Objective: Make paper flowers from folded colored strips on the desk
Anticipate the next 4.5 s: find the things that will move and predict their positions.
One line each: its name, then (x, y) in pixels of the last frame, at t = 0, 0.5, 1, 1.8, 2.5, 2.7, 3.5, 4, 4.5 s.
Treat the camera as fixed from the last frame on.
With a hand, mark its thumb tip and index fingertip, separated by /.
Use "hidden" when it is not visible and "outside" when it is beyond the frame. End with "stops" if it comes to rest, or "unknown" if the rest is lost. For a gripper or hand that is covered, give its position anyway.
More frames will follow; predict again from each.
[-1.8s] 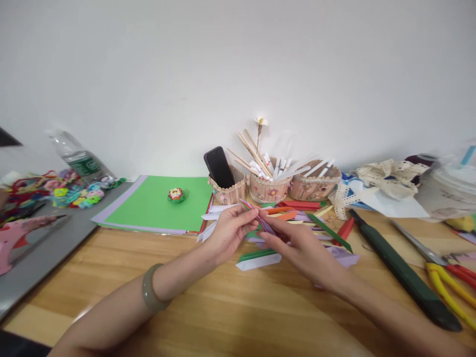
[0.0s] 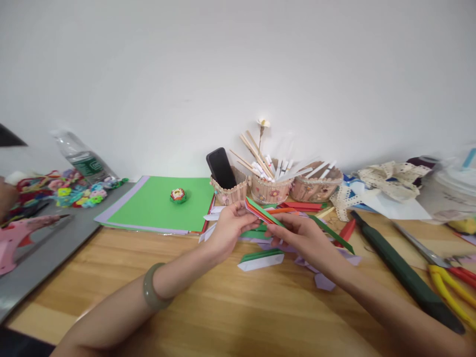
bundle of red, green and purple folded strips: (263, 214) (266, 212) (265, 216) (270, 211) (268, 214) (293, 193) (270, 214) (272, 212) (271, 222)
left hand: (262, 214)/(258, 209) (259, 212)/(260, 209) (259, 214)/(258, 210) (255, 212)/(257, 211) (264, 214)/(263, 202) (259, 208)/(257, 203) (267, 218)/(263, 204) (268, 217)/(272, 211) (268, 219)/(265, 205)
right hand: (266, 224)/(261, 230) (274, 217)/(264, 210) (275, 221)/(268, 215) (279, 218)/(272, 209) (276, 217)/(274, 203) (298, 198)/(298, 187) (276, 223)/(272, 200) (277, 220)/(272, 202) (273, 230)/(264, 201)

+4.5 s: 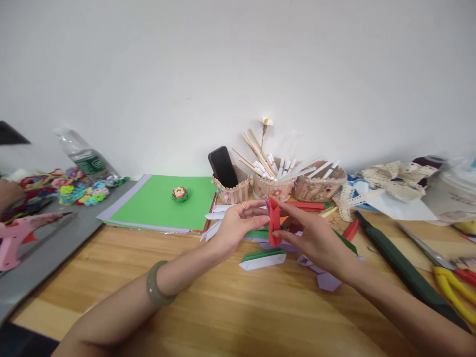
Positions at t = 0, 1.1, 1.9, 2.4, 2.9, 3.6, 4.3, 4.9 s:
bundle of red, green and purple folded strips: (274, 221) (269, 221) (268, 216) (267, 213) (263, 210) (265, 214) (270, 228) (276, 239)
left hand: (271, 219)/(267, 204) (271, 220)/(272, 217) (266, 213)/(265, 210) (265, 212)/(261, 208) (261, 208)/(254, 199) (265, 211)/(261, 197) (282, 230)/(286, 222) (293, 241)/(294, 250)
right hand: (276, 230)/(267, 200) (276, 229)/(269, 229) (286, 220)/(274, 215) (280, 223)/(273, 212) (279, 222)/(270, 214) (277, 224)/(273, 220) (286, 208)/(280, 205) (284, 215)/(272, 210)

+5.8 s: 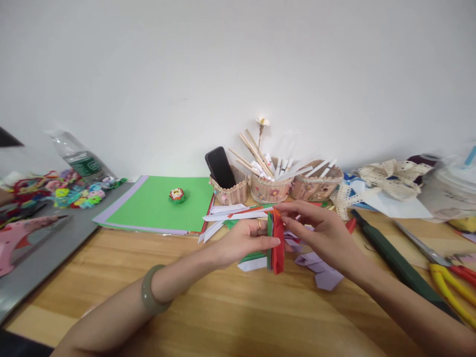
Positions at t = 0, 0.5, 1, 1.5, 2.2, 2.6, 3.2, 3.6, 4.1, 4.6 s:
bundle of red, green and purple folded strips: (276, 241) (274, 240) (282, 253) (283, 213) (280, 213) (285, 224) stops
white folded paper strip: (228, 208) (228, 208) (228, 208) (228, 208) (231, 209) (232, 209) (235, 196) (265, 222) (273, 216) (280, 204)
left hand: (288, 241)/(288, 243) (282, 237)/(285, 241) (289, 250)/(289, 269) (277, 228)/(283, 233) (259, 212)/(260, 212) (220, 211)/(219, 213) (227, 203)/(222, 209) (260, 228)/(268, 217) (256, 216)/(256, 228) (217, 206)/(218, 212)
right hand: (281, 217)/(271, 210) (276, 221)/(270, 214) (283, 232)/(273, 228) (288, 213)/(278, 214) (294, 211)/(282, 208) (301, 212)/(286, 214) (301, 202)/(290, 198) (278, 213)/(272, 218) (283, 209)/(277, 213) (292, 196)/(288, 202)

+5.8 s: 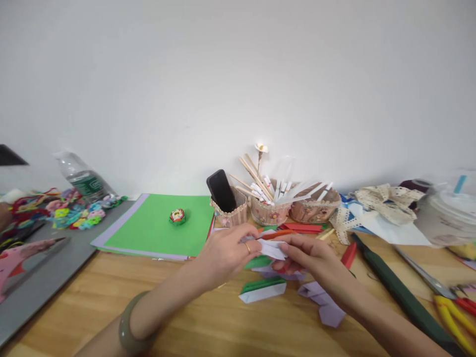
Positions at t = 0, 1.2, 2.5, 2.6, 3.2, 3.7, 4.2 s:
white folded paper strip: (269, 248) (264, 246) (239, 221) (241, 223) (242, 226) (244, 231) (248, 235)
orange folded paper strip: hidden hidden (273, 234) (273, 234) (273, 234) (277, 230) (284, 224)
left hand: (260, 251)/(261, 250) (263, 240)/(272, 232) (239, 214)/(247, 210) (240, 215)/(248, 211) (243, 219)/(252, 217) (246, 223)/(254, 220) (249, 224)/(257, 224)
right hand: (276, 243)/(266, 245) (265, 261)/(265, 273) (287, 235)/(284, 242) (287, 234)/(285, 239) (284, 235)/(280, 240) (285, 232)/(279, 236) (291, 226)/(286, 226)

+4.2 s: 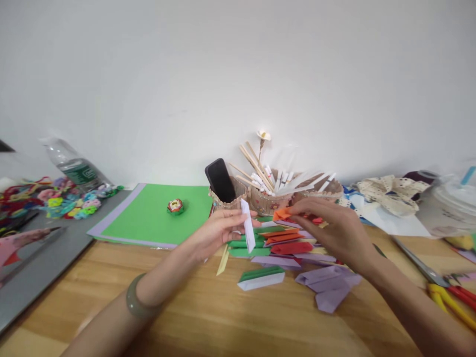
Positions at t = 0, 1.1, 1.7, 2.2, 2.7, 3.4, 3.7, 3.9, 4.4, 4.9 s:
white folded paper strip: (248, 225) (254, 237) (242, 223) (242, 222) (244, 224) (247, 227) (247, 227) (247, 227) (254, 232) (258, 236)
orange folded paper strip: (286, 214) (257, 238) (247, 223) (245, 221) (248, 224) (250, 227) (251, 227) (250, 227) (258, 231) (259, 235)
pale yellow folded paper strip: hidden hidden hidden hidden hidden hidden hidden hidden (275, 232) (262, 234)
left hand: (250, 215)/(257, 214) (264, 238)/(266, 243) (249, 219)/(255, 215) (247, 217)/(254, 214) (250, 221)/(257, 218) (255, 224)/(259, 222) (255, 224)/(260, 223) (254, 225)/(260, 223) (263, 232)/(268, 229) (268, 238)/(272, 235)
right hand: (293, 216)/(287, 217) (272, 245)/(257, 240) (288, 253)/(285, 264) unknown

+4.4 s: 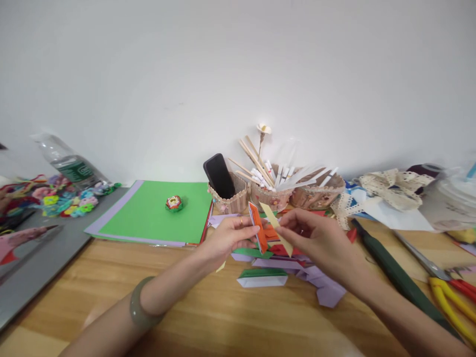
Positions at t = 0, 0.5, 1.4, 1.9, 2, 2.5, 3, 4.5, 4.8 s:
white folded paper strip: (254, 228) (259, 232) (253, 230) (267, 259) (268, 268) (267, 279) (267, 265) (271, 249) (251, 232)
orange folded paper strip: (259, 227) (260, 232) (255, 228) (265, 253) (265, 260) hidden hidden (271, 243) (293, 228)
pale yellow folded paper strip: (277, 228) (263, 230) (257, 226) (265, 252) (265, 259) (266, 258) (267, 257) (269, 240) (295, 222)
left hand: (264, 228)/(269, 225) (269, 234)/(273, 232) (262, 226)/(261, 221) (263, 260)/(255, 250) (263, 267)/(255, 255) (265, 278)/(260, 270) (263, 267)/(263, 252) (258, 253)/(261, 240) (250, 235)/(251, 227)
right hand: (277, 227)/(280, 232) (268, 238)/(258, 239) (270, 240)/(260, 234) (291, 265)/(274, 262) (292, 271)/(275, 268) (278, 284)/(270, 287) (274, 266)/(264, 256) (295, 237)/(288, 241) (322, 227)/(318, 231)

